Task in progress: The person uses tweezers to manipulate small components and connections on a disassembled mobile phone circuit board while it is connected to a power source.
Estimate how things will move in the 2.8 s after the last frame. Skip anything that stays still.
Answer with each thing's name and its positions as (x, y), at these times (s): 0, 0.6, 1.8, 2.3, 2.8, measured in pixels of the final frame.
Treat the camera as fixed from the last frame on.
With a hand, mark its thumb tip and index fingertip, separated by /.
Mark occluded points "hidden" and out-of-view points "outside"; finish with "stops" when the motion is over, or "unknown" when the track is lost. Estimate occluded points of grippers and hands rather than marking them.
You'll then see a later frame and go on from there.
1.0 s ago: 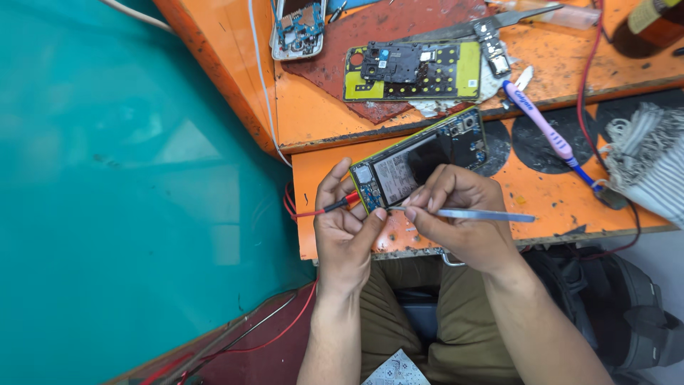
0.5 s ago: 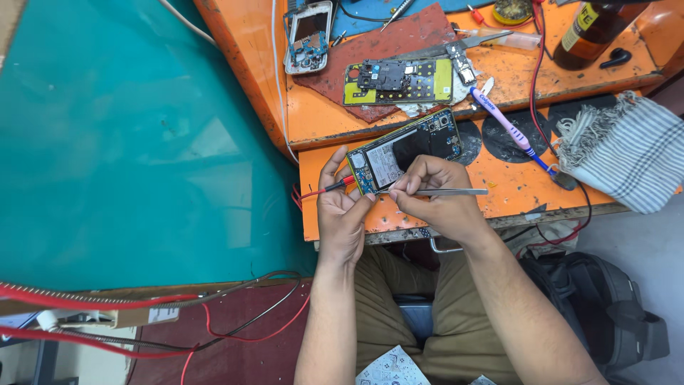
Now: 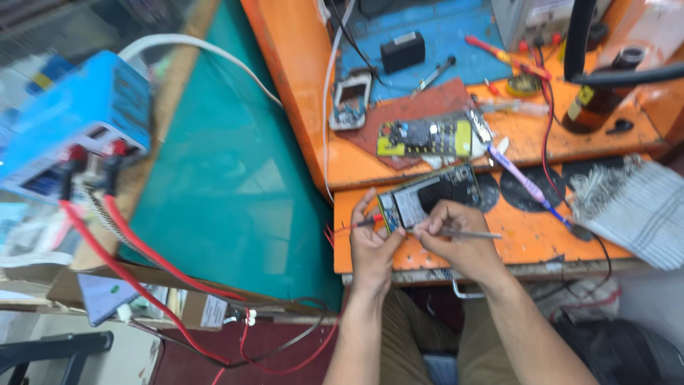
opened smartphone with exposed battery: (430, 197) (403, 203) (432, 204) (437, 201) (436, 199)
metal tweezers: (457, 233) (485, 165) (585, 127) stops
red power cable with plug: (366, 222) (331, 221) (353, 198) stops
left hand: (403, 230)/(373, 192) (368, 233)/(339, 195) (391, 231)/(383, 192) (396, 227)/(385, 181) (392, 224)/(385, 183)
right hand: (418, 233)/(435, 231) (467, 167)/(489, 165) (439, 227)/(446, 182) (439, 220)/(451, 178) (441, 215)/(451, 178)

